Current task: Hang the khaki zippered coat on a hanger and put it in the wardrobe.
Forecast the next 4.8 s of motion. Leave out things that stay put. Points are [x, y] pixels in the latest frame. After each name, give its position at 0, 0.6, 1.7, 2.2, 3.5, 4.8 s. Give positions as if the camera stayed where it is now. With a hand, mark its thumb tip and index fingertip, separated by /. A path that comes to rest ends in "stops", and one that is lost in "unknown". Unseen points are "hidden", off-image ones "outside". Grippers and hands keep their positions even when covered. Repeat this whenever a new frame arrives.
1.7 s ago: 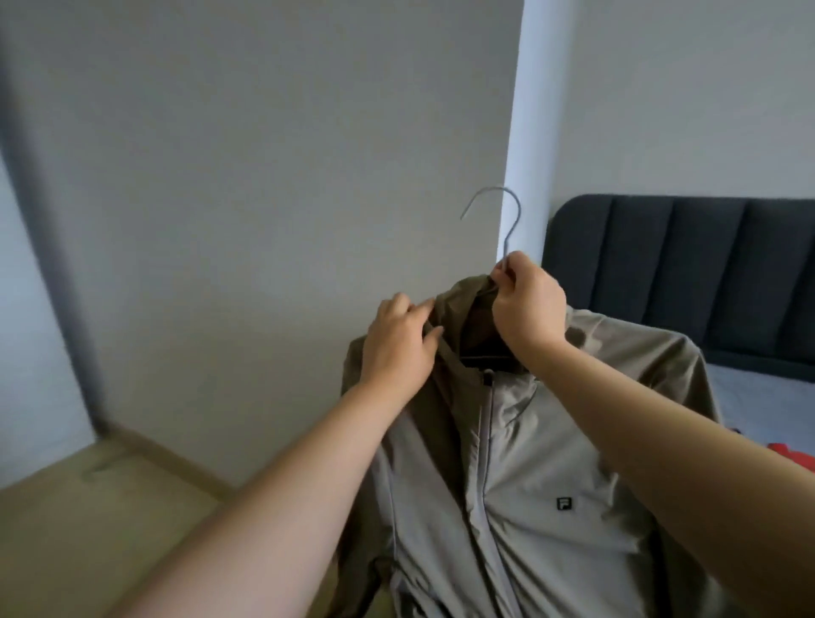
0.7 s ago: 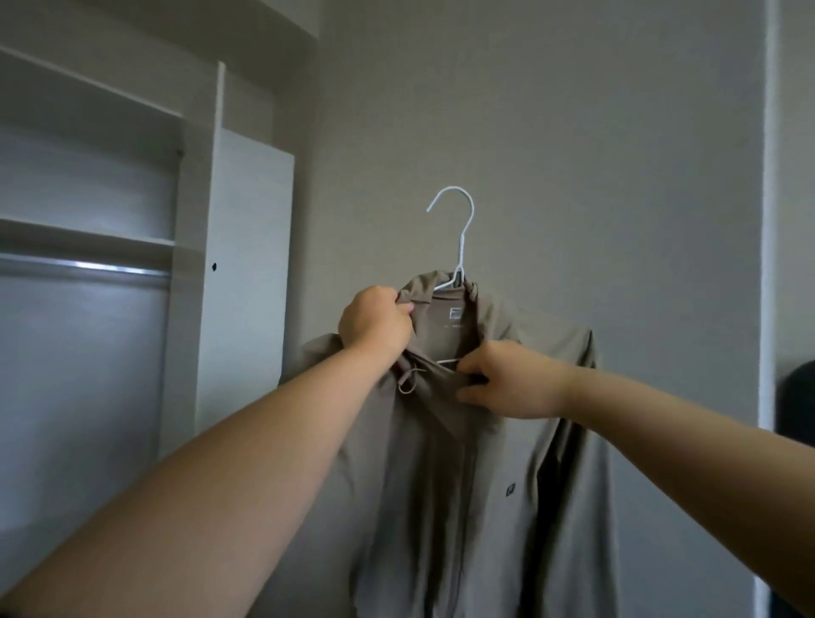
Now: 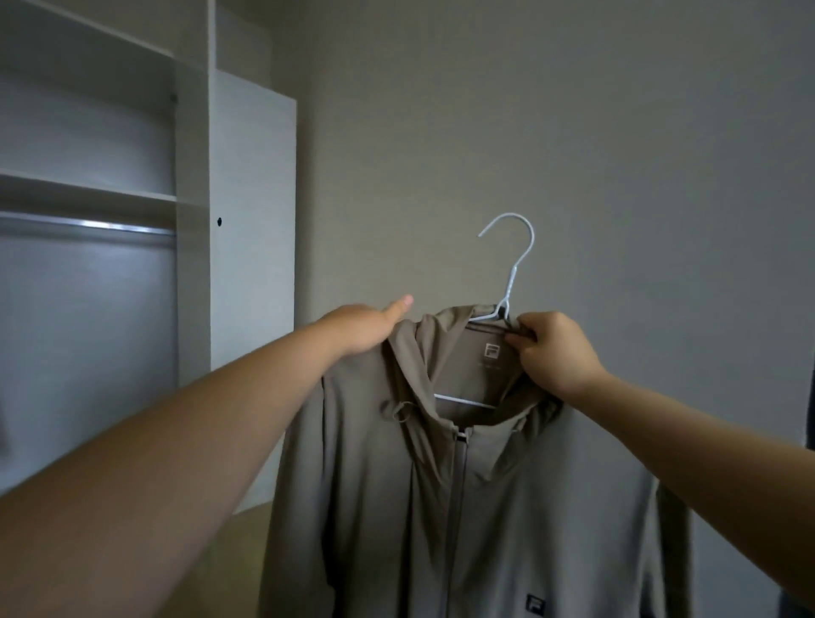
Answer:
khaki zippered coat: [465, 484] [458, 510] [459, 511] [469, 549] [426, 581] [331, 500]
white wire hanger: [509, 291] [468, 336] [459, 339] [487, 351] [460, 366] [362, 366]
left hand: [412, 300]/[381, 321] [406, 340]/[415, 340] [404, 356]/[388, 383] [413, 373]/[417, 386] [428, 381]/[426, 391] [324, 433]/[320, 436]
right hand: [511, 338]/[536, 350] [479, 378]/[503, 390] [576, 346]/[575, 351] [495, 389]/[525, 399] [504, 410]/[510, 428] [337, 404]/[335, 402]

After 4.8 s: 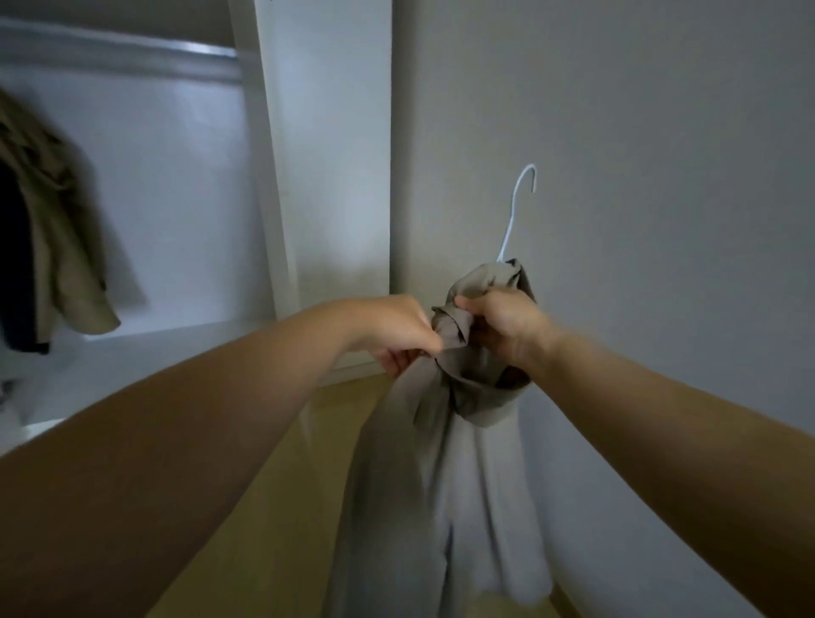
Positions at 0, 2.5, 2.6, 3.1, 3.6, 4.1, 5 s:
khaki zippered coat: [439, 465] [3, 120] [5, 125] [35, 145] [33, 142] [38, 158] [38, 158]
white wire hanger: [506, 242] outside outside outside outside outside hidden
left hand: [432, 355]/[424, 361] outside [7, 66]/outside [23, 83]/[28, 98] [31, 85]/[29, 95] [47, 51]/[43, 30] outside
right hand: [453, 305]/[451, 302] [33, 61]/[38, 66] [36, 67]/[43, 73] [42, 93]/[52, 99] [48, 82]/[59, 90] [74, 50]/[86, 45] outside

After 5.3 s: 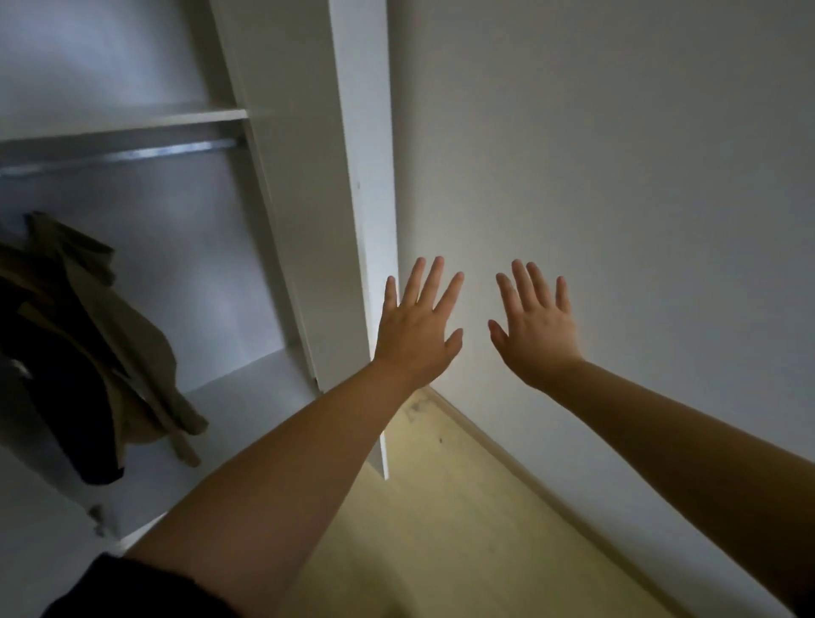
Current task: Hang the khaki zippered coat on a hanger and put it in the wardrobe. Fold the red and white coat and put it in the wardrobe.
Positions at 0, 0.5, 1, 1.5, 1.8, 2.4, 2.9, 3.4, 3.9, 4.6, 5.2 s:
left hand: [467, 328]/[457, 270] outside outside outside outside outside outside outside outside outside outside
right hand: [485, 316]/[502, 270] outside outside outside outside outside outside outside outside outside outside

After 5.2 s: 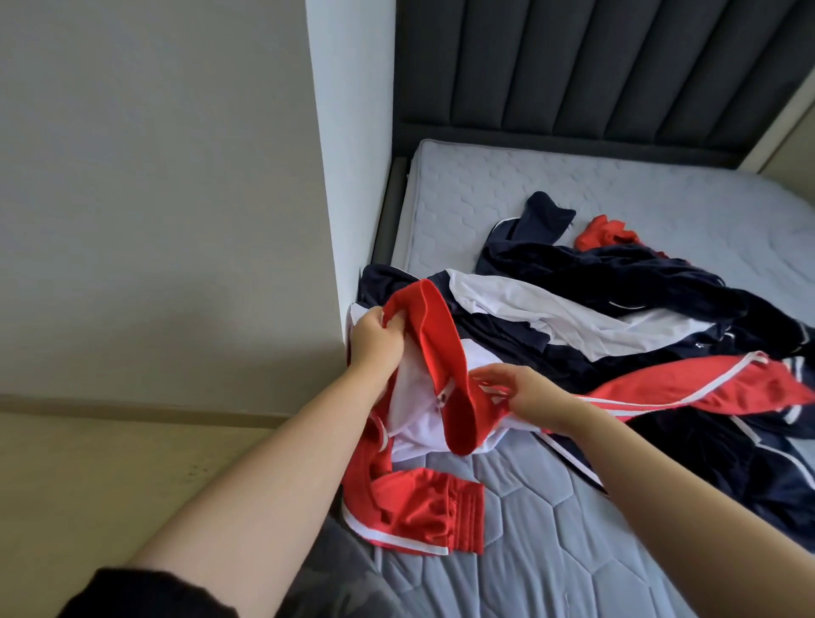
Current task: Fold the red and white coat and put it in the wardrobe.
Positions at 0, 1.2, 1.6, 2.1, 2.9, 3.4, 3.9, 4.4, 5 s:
red and white jacket: [427, 401] hidden hidden hidden hidden [652, 399] [487, 398] [476, 370] [480, 388]

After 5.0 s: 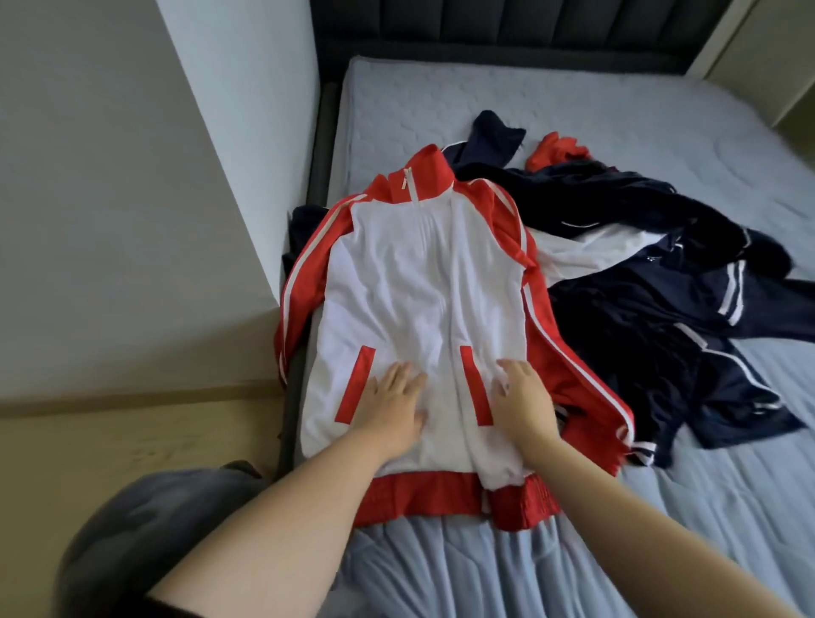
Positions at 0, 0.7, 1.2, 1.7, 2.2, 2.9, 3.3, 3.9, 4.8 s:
red and white jacket: [427, 331] [430, 336] [433, 336] [426, 333] [425, 333] [444, 337] [447, 340] [445, 353] [441, 365]
left hand: [424, 405]/[422, 365] [482, 454]/[483, 402] [450, 505]/[478, 420] [448, 474]/[479, 444] [449, 505]/[445, 475] [420, 491]/[428, 490] [414, 474]/[414, 468] [322, 510]/[333, 499] [422, 459]/[427, 428]
right hand: [498, 378]/[503, 354] [662, 336]/[727, 326] [580, 395]/[579, 407] [560, 426]/[549, 426] [513, 436]/[526, 439] [521, 427]/[519, 422] [445, 489]/[454, 454] [476, 508]/[463, 476] [548, 420]/[541, 411]

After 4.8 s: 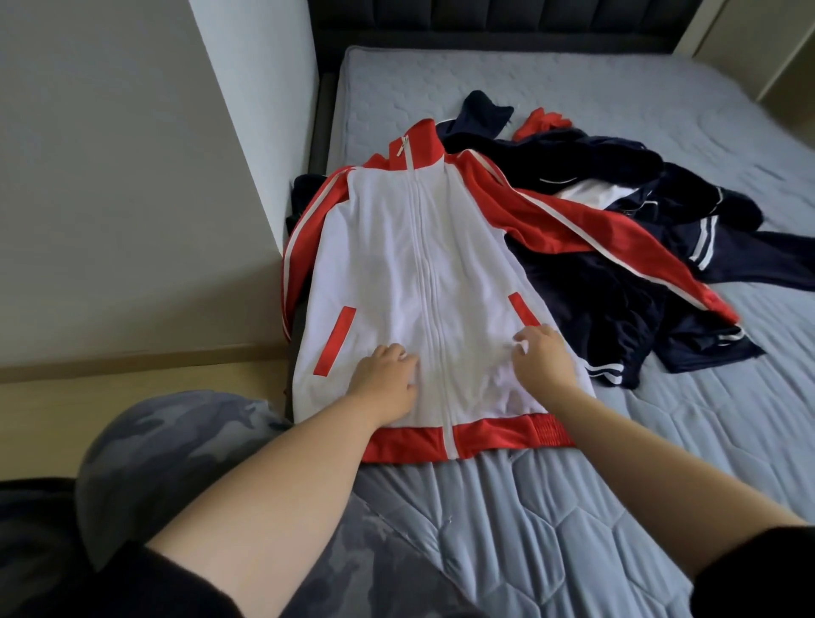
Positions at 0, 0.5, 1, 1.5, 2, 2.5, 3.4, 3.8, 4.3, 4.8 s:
red and white jacket: [427, 299] [426, 296] [426, 297] [429, 301] [429, 295] [428, 298] [433, 292] [426, 286] [411, 275] [413, 291]
left hand: [411, 377]/[416, 355] [410, 355]/[411, 323] [402, 302]/[399, 280] [401, 293]/[397, 275] [400, 298]/[393, 270] [360, 299]/[339, 282] [304, 304]/[277, 311] [300, 298]/[288, 299] [252, 241]/[251, 247] [325, 268]/[335, 258]
right hand: [523, 344]/[518, 340] [522, 303]/[517, 304] [491, 282]/[496, 289] [510, 252]/[508, 260] [492, 255]/[494, 232] [409, 300]/[417, 270] [358, 275]/[374, 246] [352, 290]/[371, 259] [351, 290]/[370, 263] [416, 262]/[407, 283]

